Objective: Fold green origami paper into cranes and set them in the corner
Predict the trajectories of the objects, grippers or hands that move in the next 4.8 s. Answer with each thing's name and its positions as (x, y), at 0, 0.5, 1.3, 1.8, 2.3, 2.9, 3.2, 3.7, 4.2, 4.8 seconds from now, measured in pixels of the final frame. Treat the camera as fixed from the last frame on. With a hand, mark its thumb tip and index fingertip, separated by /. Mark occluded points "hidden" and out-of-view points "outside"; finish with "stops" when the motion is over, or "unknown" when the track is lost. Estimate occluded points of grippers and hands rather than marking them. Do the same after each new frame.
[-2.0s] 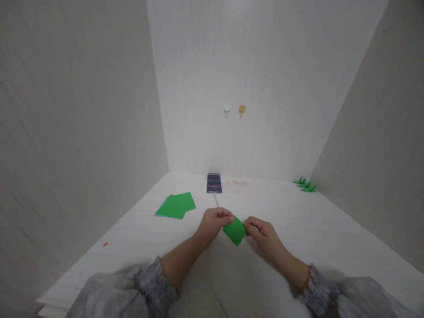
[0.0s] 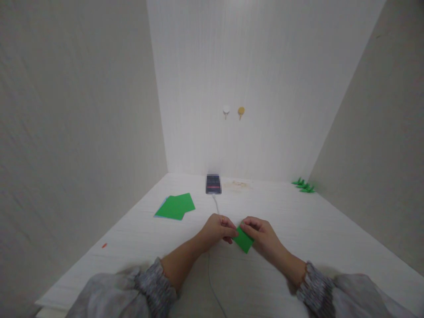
folded green origami paper: (244, 239) (246, 237) (242, 228) (243, 230) (244, 231) (241, 229) (232, 231) (237, 234) (238, 233) (238, 231)
left hand: (240, 233)/(237, 233) (241, 230)/(238, 232) (238, 223)/(235, 225) (236, 217)/(239, 219) (238, 219)/(241, 218) (234, 220)/(238, 217) (231, 216)/(236, 218) (233, 222)/(236, 225) stops
right hand: (242, 225)/(240, 231) (245, 221)/(245, 226) (244, 219)/(243, 225) (245, 219)/(245, 227) (244, 219)/(243, 227) (242, 218)/(242, 227) (241, 219)/(236, 219) (244, 227)/(237, 223) (242, 230)/(238, 224) (244, 226)/(240, 226)

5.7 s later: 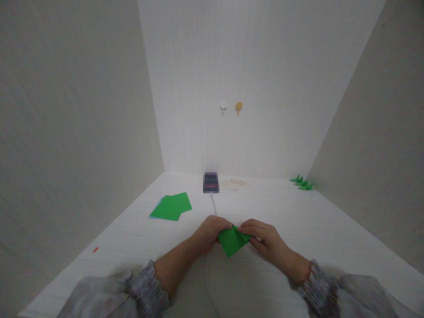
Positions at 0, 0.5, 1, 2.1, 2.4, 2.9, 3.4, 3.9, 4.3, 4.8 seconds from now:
right hand: (248, 236)/(237, 231) (249, 236)/(236, 232) (240, 226)/(238, 233) (238, 226)/(238, 234) (240, 225)/(239, 229) (240, 226)/(239, 231) (242, 223)/(241, 227) (245, 221)/(242, 223) (247, 219)/(242, 221) (254, 212)/(250, 215)

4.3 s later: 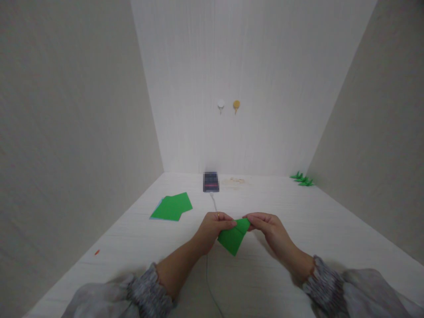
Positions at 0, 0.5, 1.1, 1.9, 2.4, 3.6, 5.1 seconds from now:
folded green origami paper: (235, 236) (233, 234) (234, 239) (235, 246) (233, 239) (245, 238) (242, 233)
left hand: (237, 223)/(235, 225) (236, 223)/(233, 225) (239, 226)/(235, 227) (241, 232)/(237, 232) (238, 227)/(234, 227) (236, 221)/(236, 225) (237, 227)/(234, 228)
right hand: (249, 217)/(244, 219) (256, 209)/(251, 213) (243, 221)/(241, 224) (243, 230)/(242, 231) (259, 219)/(258, 223) (248, 224)/(249, 226) (245, 217)/(244, 214)

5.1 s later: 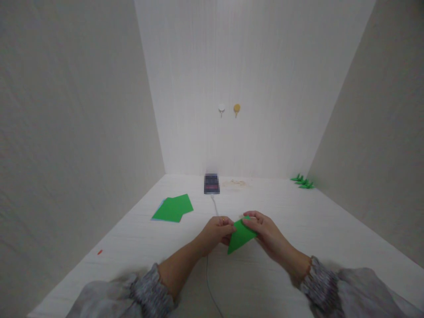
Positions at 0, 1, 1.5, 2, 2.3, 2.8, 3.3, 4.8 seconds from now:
left hand: (237, 229)/(234, 229) (234, 224)/(233, 231) (232, 222)/(229, 230) (233, 220)/(231, 229) (234, 220)/(232, 227) (235, 223)/(233, 226) (237, 228)/(234, 228) (239, 228)/(236, 230)
right hand: (245, 219)/(243, 216) (243, 232)/(235, 227) (245, 231)/(236, 228) (244, 229)/(239, 229) (244, 231)/(234, 228) (243, 230)/(235, 228) (240, 227)/(237, 234) (241, 229)/(242, 235)

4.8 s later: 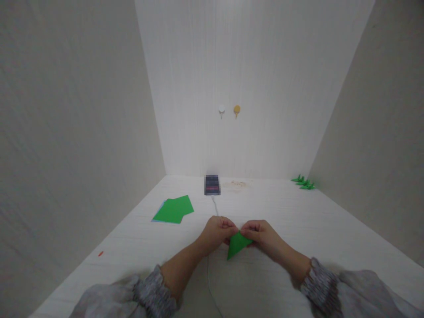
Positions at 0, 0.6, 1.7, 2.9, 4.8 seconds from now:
folded green origami paper: (238, 242) (235, 234) (232, 225) (243, 229) (244, 236)
left hand: (239, 229)/(236, 232) (234, 223)/(232, 226) (229, 215)/(228, 219) (233, 217)/(233, 226) (241, 221)/(239, 229)
right hand: (241, 231)/(242, 236) (250, 224)/(253, 231) (253, 216)/(253, 224) (243, 226)/(242, 230) unknown

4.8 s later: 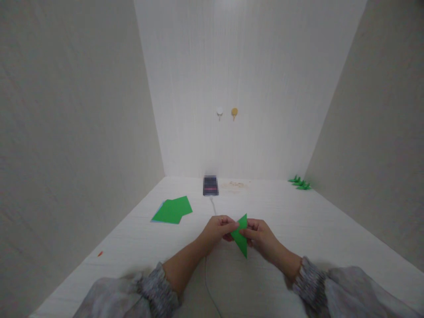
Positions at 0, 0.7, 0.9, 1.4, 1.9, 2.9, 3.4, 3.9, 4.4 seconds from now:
folded green origami paper: (241, 235) (243, 233) (240, 229) (242, 232) (245, 227) (244, 246) (240, 240) (241, 226) (237, 219)
left hand: (238, 221)/(236, 228) (239, 231)/(237, 235) (236, 228)/(234, 232) (237, 230)/(235, 232) (234, 221)/(234, 228) (236, 235)/(234, 238) (232, 232)/(230, 234) (234, 222)/(232, 220) (241, 224)/(243, 218)

